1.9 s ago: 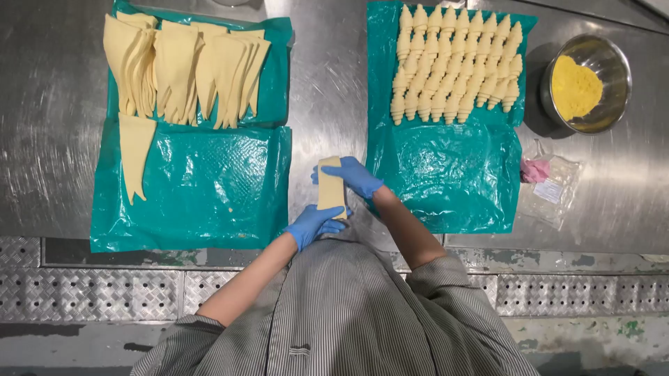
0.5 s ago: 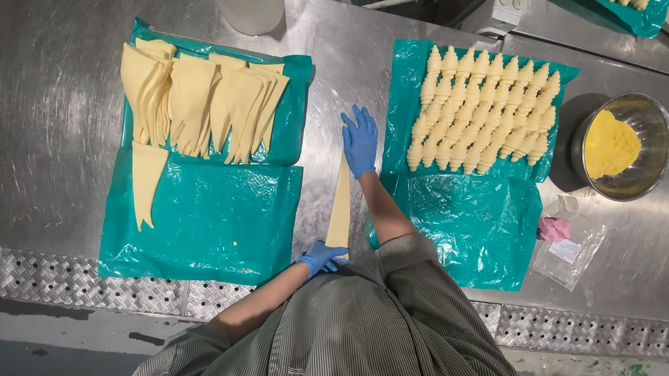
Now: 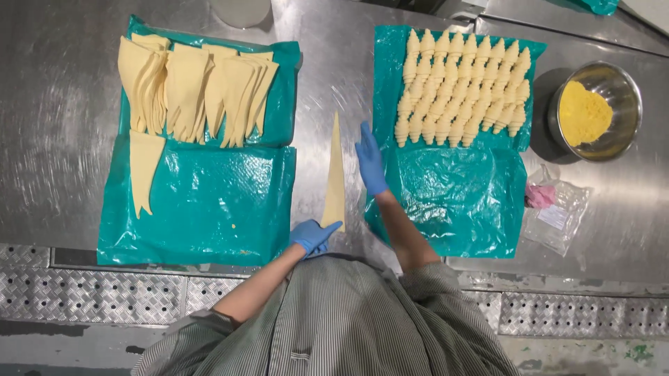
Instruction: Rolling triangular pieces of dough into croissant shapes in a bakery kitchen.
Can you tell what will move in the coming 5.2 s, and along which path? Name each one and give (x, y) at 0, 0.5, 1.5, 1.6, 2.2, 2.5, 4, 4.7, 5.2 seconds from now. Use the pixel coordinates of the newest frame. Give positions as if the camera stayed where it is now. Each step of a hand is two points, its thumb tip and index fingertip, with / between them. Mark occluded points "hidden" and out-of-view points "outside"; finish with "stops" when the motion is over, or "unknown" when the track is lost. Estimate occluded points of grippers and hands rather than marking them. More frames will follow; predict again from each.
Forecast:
croissant dough triangle: (334, 186) (333, 172) (333, 171) (333, 169) (334, 171) (333, 171) (338, 166) (355, 191) (370, 227)
left hand: (341, 225)/(324, 247) (327, 218)/(326, 208) (324, 207)/(323, 202) (326, 210)/(325, 206) (326, 217)/(327, 211) (328, 212)/(326, 208) (337, 203)/(341, 191) (347, 188)/(356, 183) (363, 229)/(373, 212)
right hand: (357, 142)/(363, 123) (334, 221)/(337, 210) (339, 211)/(341, 206) (336, 212)/(339, 206) (335, 214)/(334, 209) (335, 210)/(339, 205) (349, 190)/(349, 184) (360, 193)/(353, 187) (385, 236)/(391, 237)

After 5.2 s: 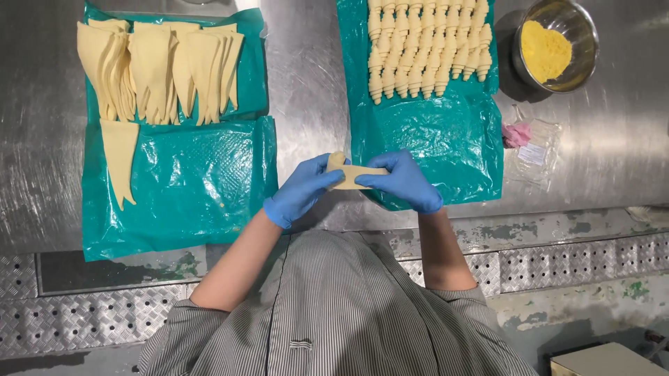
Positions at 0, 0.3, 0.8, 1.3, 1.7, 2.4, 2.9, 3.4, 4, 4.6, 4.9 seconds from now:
croissant dough triangle: (346, 173) (357, 175) (367, 176) (363, 181) (354, 181) (351, 182) (363, 175) (355, 180) (358, 172) (378, 169) (383, 164)
left hand: (339, 174)/(347, 162) (351, 172)/(356, 159) (367, 177)/(372, 158) (353, 180)/(363, 161) (350, 186)/(354, 158) (353, 186)/(354, 163) (361, 189)/(365, 162) (358, 186)/(362, 166) (363, 184)/(364, 161) (369, 176)/(376, 160) (375, 169)/(381, 154)
right hand: (362, 179)/(369, 181) (379, 179)/(384, 179) (382, 173)/(384, 172) (382, 189)/(384, 188) (375, 188)/(379, 190) (379, 186)/(382, 186) (378, 184)/(380, 185) (380, 188)/(380, 186) (380, 177)/(375, 176) (392, 176)/(389, 169) (399, 169)/(395, 163)

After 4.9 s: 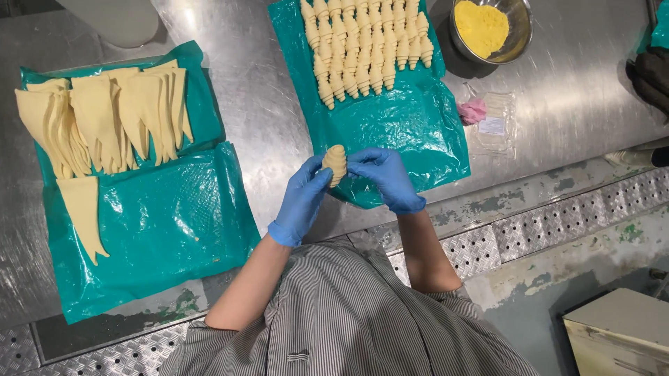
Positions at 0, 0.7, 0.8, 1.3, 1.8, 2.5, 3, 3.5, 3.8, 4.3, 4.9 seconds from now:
croissant dough triangle: (334, 165) (387, 120) (405, 94) (394, 74) stops
croissant dough triangle: (82, 211) (82, 211) (82, 211) (82, 211) (82, 211) (65, 211) (62, 222) (265, 168) (302, 215) (305, 206) (283, 194)
left hand: (327, 172)/(332, 156) (319, 144)/(331, 157) (293, 154)/(300, 160) (299, 179)/(296, 185) (186, 207)/(175, 189) (82, 198)/(83, 185) (52, 207)/(51, 217) (246, 185)/(247, 179) (299, 220)/(311, 216) (314, 218)/(319, 217) (298, 213)/(302, 217)
right hand: (352, 167)/(348, 161) (389, 126)/(385, 118) (402, 98)/(406, 91) (395, 85)/(407, 71) (280, 187)/(268, 170) (277, 199)/(267, 193) (278, 196)/(269, 191) (267, 182)/(252, 176) (300, 213)/(286, 203) (299, 210)/(291, 197) (268, 178)/(264, 179)

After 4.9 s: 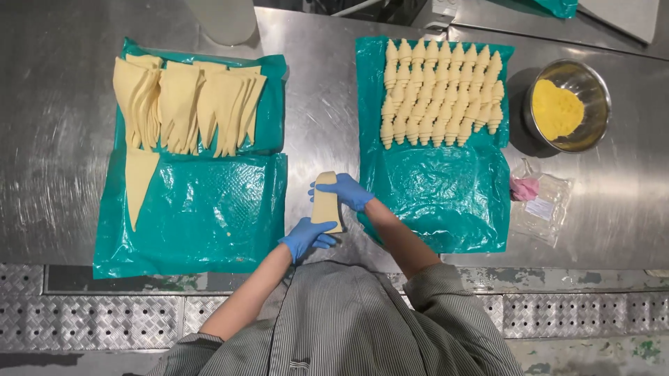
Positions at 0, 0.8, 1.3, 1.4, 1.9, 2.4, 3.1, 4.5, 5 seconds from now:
croissant dough triangle: (327, 204) (330, 190) (328, 192) (326, 194) (325, 183) (323, 167) (323, 166) (327, 168) (326, 172)
left hand: (333, 224)/(334, 227) (336, 237)/(336, 240) (337, 241)/(337, 249) (337, 241)/(338, 249) (323, 242)/(305, 241) (322, 217)/(321, 211) (324, 205)/(319, 203) (326, 207)/(323, 205) (322, 223)/(331, 213)
right hand: (318, 185)/(313, 184) (328, 121)/(322, 123) (325, 121)/(322, 120) (320, 122)/(318, 114) (340, 160)/(349, 137) (328, 215)/(330, 210) (327, 205)/(330, 201) (332, 202)/(336, 198) (332, 203)/(335, 200)

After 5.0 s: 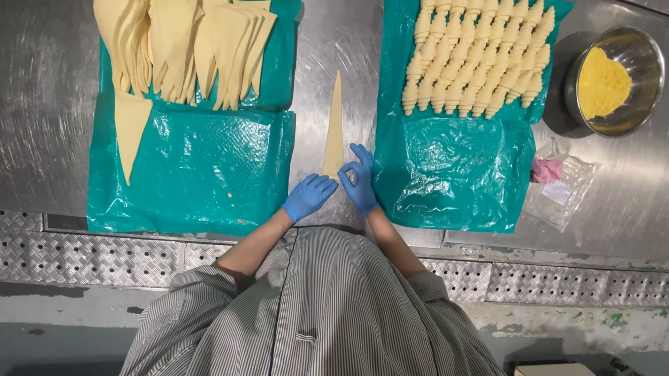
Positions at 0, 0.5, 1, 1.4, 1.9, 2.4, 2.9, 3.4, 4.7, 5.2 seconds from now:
croissant dough triangle: (334, 140) (334, 130) (335, 123) (361, 171) (387, 194) (406, 213) (400, 220) (392, 218) (400, 207) (392, 205)
left hand: (326, 194)/(336, 184) (333, 172)/(337, 161) (338, 154)/(339, 147) (359, 164)/(362, 156) (378, 191)/(383, 172) (391, 205)/(400, 182) (393, 211)/(400, 189) (387, 204)/(393, 186) (390, 206)/(396, 181) (385, 199)/(391, 180)
right hand: (339, 173)/(342, 171) (345, 163)/(350, 151) (359, 161)/(373, 140) (362, 173)/(355, 167) (394, 186)/(401, 191) (414, 202)/(420, 201) (411, 218)/(419, 215) (414, 211)/(422, 212) (406, 197)/(408, 190) (411, 203)/(414, 188)

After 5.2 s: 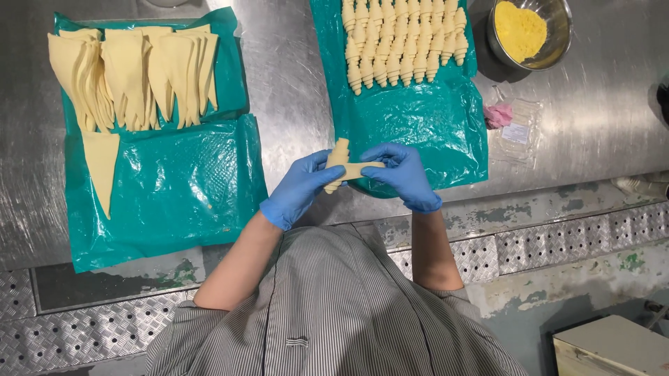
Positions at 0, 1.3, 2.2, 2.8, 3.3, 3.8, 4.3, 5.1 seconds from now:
croissant dough triangle: (339, 166) (344, 159) (351, 158) (388, 147) (433, 90) (439, 77) stops
croissant dough triangle: (101, 165) (101, 165) (101, 165) (101, 165) (101, 165) (101, 165) (64, 159) (78, 167)
left hand: (338, 170)/(344, 156) (350, 172)/(351, 151) (349, 161)/(355, 146) (374, 151)/(385, 168) (308, 169)/(294, 169) (291, 158)/(291, 155) (92, 149)/(87, 133) (102, 147)/(87, 148)
right hand: (366, 171)/(365, 157) (366, 167)/(368, 156) (372, 165)/(369, 157) (401, 151)/(393, 144) (426, 81)/(434, 79) (351, 130)/(348, 123) (300, 177)/(296, 165) (303, 174)/(298, 166)

